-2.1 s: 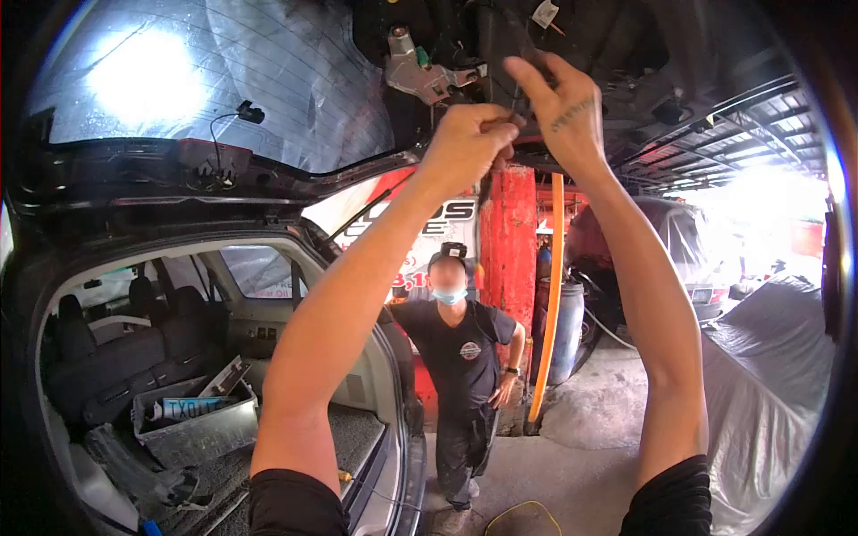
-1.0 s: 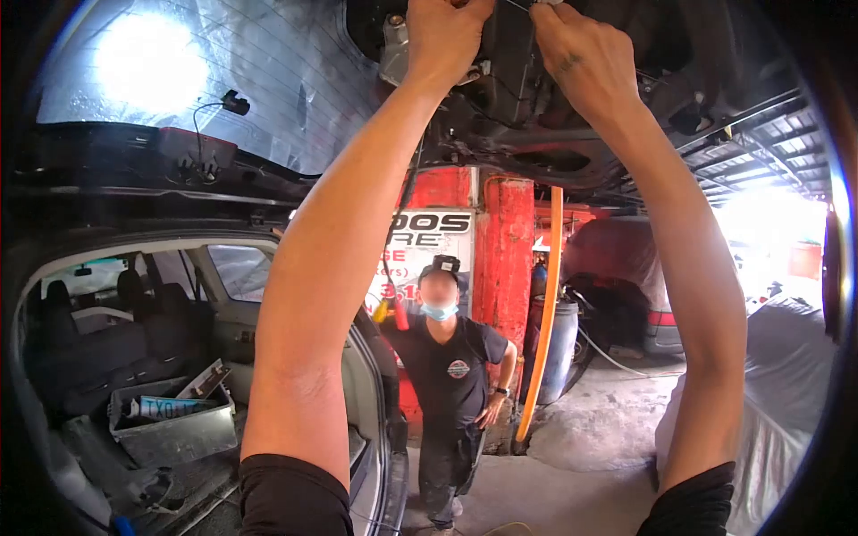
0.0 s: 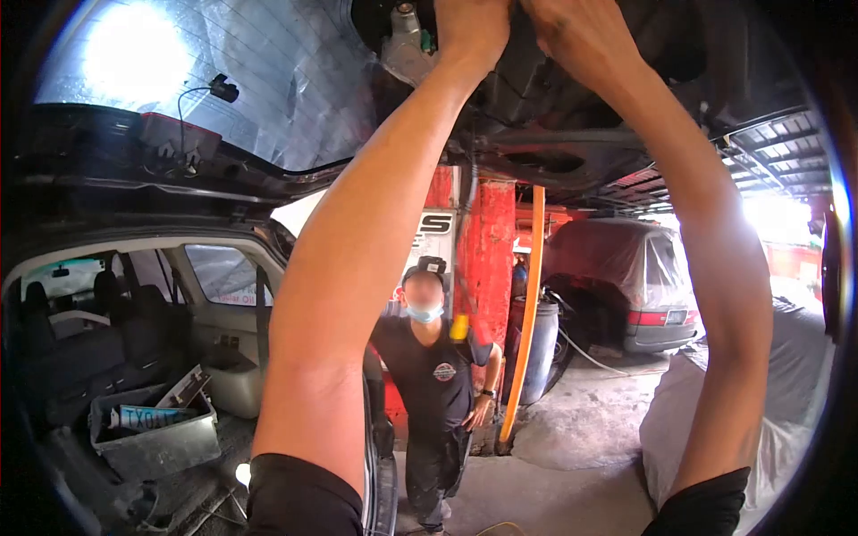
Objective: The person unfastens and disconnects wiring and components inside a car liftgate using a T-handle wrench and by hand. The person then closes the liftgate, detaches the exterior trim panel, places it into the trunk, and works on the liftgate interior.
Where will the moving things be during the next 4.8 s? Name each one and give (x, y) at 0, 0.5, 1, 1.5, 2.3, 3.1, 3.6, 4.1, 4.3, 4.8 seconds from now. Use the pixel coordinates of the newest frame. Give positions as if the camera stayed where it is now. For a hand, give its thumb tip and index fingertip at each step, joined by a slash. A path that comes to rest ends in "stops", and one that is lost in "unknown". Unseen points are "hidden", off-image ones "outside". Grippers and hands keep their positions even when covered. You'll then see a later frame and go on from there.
black cable with yellow and red RCA plugs: (471, 194) (482, 199) (534, 288) (412, 226) (469, 244) (551, 323) (540, 268) stops
metal scissors: hidden hidden hidden (594, 115) (524, 346) (420, 473) (393, 469) (346, 502) (276, 523) (237, 496)
left hand: outside/(513, 2) outside/(525, 4) (491, 16)/(499, 20) (493, 70)/(489, 60) (461, 262)/(443, 233) (487, 415)/(457, 352) (388, 496)/(380, 487) (348, 517)/(344, 510) (279, 529)/(277, 525) (249, 505)/(236, 495)
right hand: (545, 16)/(545, 7) (569, 24)/(564, 10) outside (606, 144)/(607, 144) (527, 357)/(517, 351) (428, 483)/(418, 479) (392, 472)/(391, 473) (347, 509)/(345, 510) (331, 508)/(329, 504) (348, 519)/(346, 517)

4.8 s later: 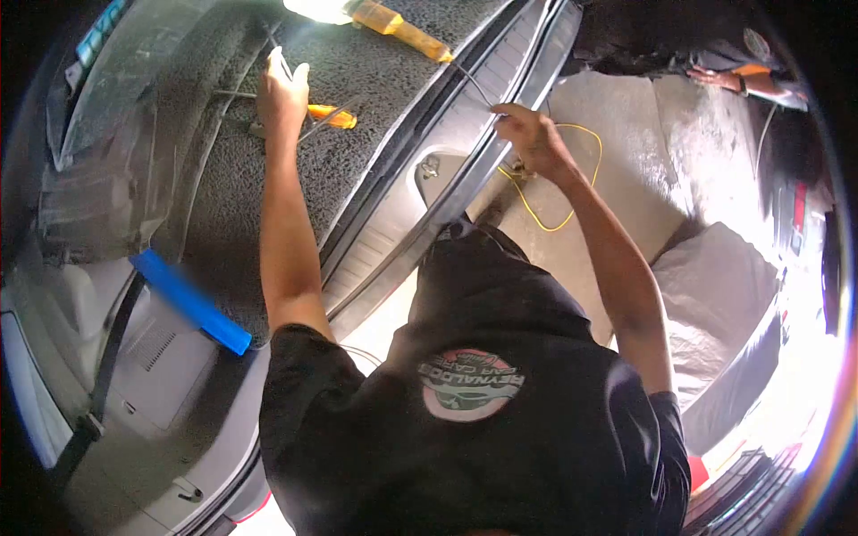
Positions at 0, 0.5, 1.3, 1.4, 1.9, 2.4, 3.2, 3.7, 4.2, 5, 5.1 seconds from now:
T-handle wrench: (239, 95) (469, 52) (607, 489) outside hidden hidden hidden hidden hidden hidden hidden
left hand: (302, 63)/(277, 49) (518, 101)/(464, 45) (700, 423)/(700, 421) (720, 453)/(717, 452) unknown
right hand: (500, 125)/(495, 110) (645, 273)/(612, 230) (612, 484)/(625, 481) outside unknown

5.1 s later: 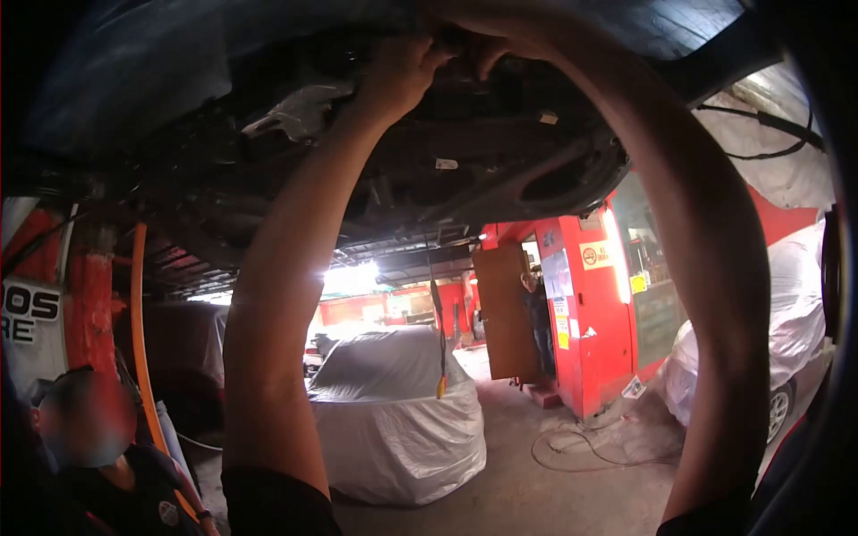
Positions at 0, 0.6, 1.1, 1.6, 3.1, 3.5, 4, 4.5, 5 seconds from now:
T-handle wrench: (445, 40) (420, 32) (427, 27) (436, 32) (658, 184) (639, 214) (628, 234) (616, 247) (617, 255)
left hand: (443, 48)/(436, 47) (435, 50)/(424, 47) (434, 50)/(428, 44) (445, 53)/(428, 51) (414, 96)/(415, 91) (419, 97)/(419, 96) (418, 95)/(412, 90) (420, 93)/(414, 89) (426, 91)/(417, 90)
right hand: (440, 24)/(436, 44) (437, 13)/(441, 3) (453, 5)/outside outside (603, 135)/(591, 115) (626, 202)/(620, 195) (613, 229)/(605, 221) (601, 241)/(594, 233) (605, 249)/(598, 244)

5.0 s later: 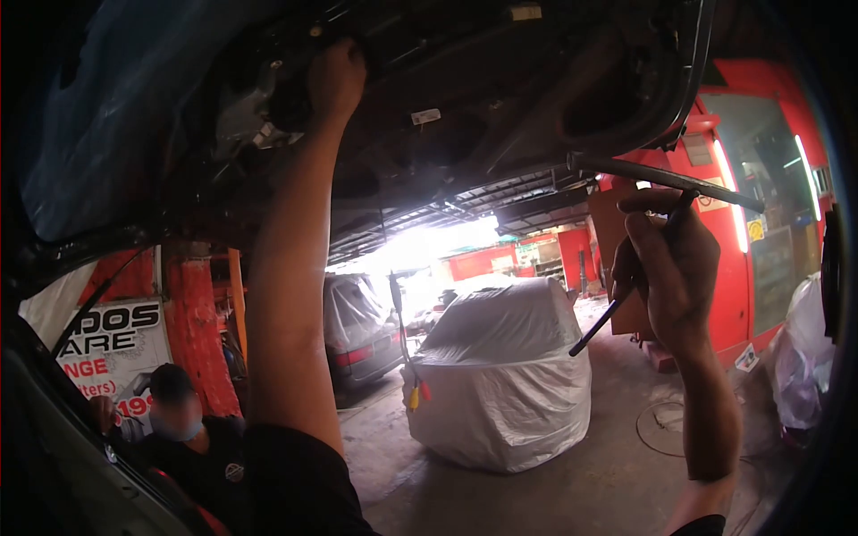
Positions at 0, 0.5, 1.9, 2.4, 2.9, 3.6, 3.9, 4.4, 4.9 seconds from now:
T-handle wrench: (668, 225) (661, 224) (653, 232) (649, 232) (642, 235) (654, 218) (699, 108) (386, 40) (157, 124)
left hand: (361, 46)/(355, 48) (359, 47)/(355, 45) (358, 47)/(353, 48) (359, 45)/(349, 51) (356, 49)/(354, 44) (351, 43)/(343, 42) (307, 188)/(317, 180) (268, 176)/(271, 166) (301, 146)/(298, 128)
right hand: (639, 215)/(628, 202) (632, 212)/(619, 206) (628, 226)/(614, 220) (622, 228)/(608, 220) (616, 231)/(604, 227) (643, 205)/(627, 201) (701, 99)/(669, 66) (159, 131)/(171, 126) (201, 134)/(175, 142)

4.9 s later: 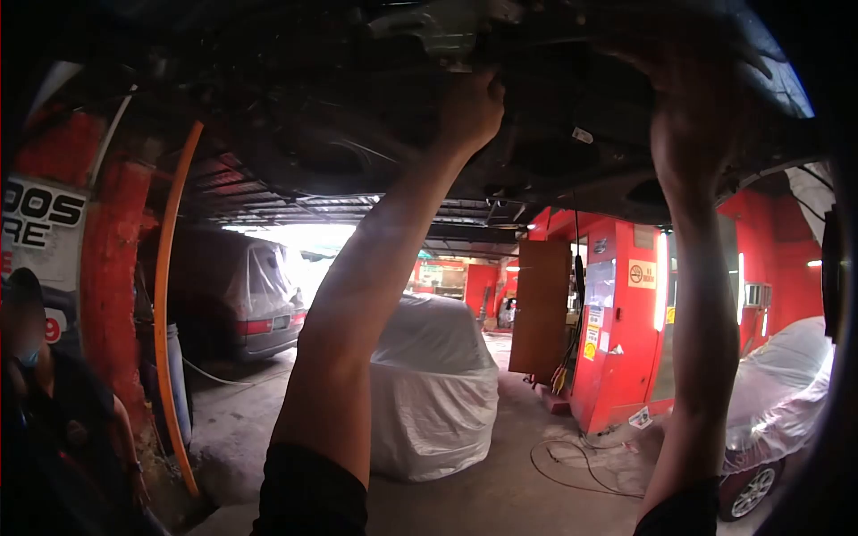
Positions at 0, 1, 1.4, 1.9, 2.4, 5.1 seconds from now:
left hand: (502, 81)/(496, 63) (476, 42)/(479, 35) (468, 36)/(464, 27) (480, 40)/(474, 32) (476, 31)/(475, 18) unknown
right hand: (670, 60)/(650, 25) (478, 14)/(469, 28) (493, 24)/(471, 45) (473, 58)/(476, 50) (551, 40)/(536, 16) unknown

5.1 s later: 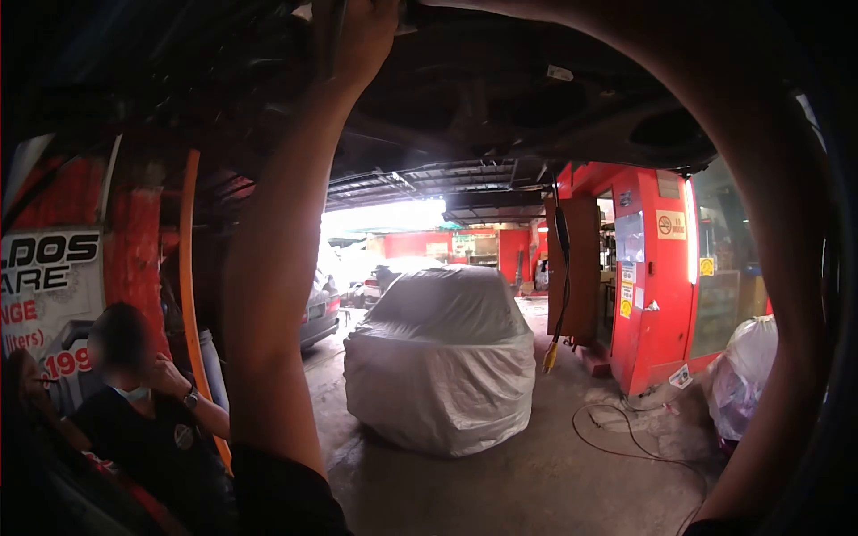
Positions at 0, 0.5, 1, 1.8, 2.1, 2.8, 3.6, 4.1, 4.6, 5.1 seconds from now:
T-handle wrench: hidden hidden hidden hidden hidden (326, 45) (344, 2) (329, 5) outside outside

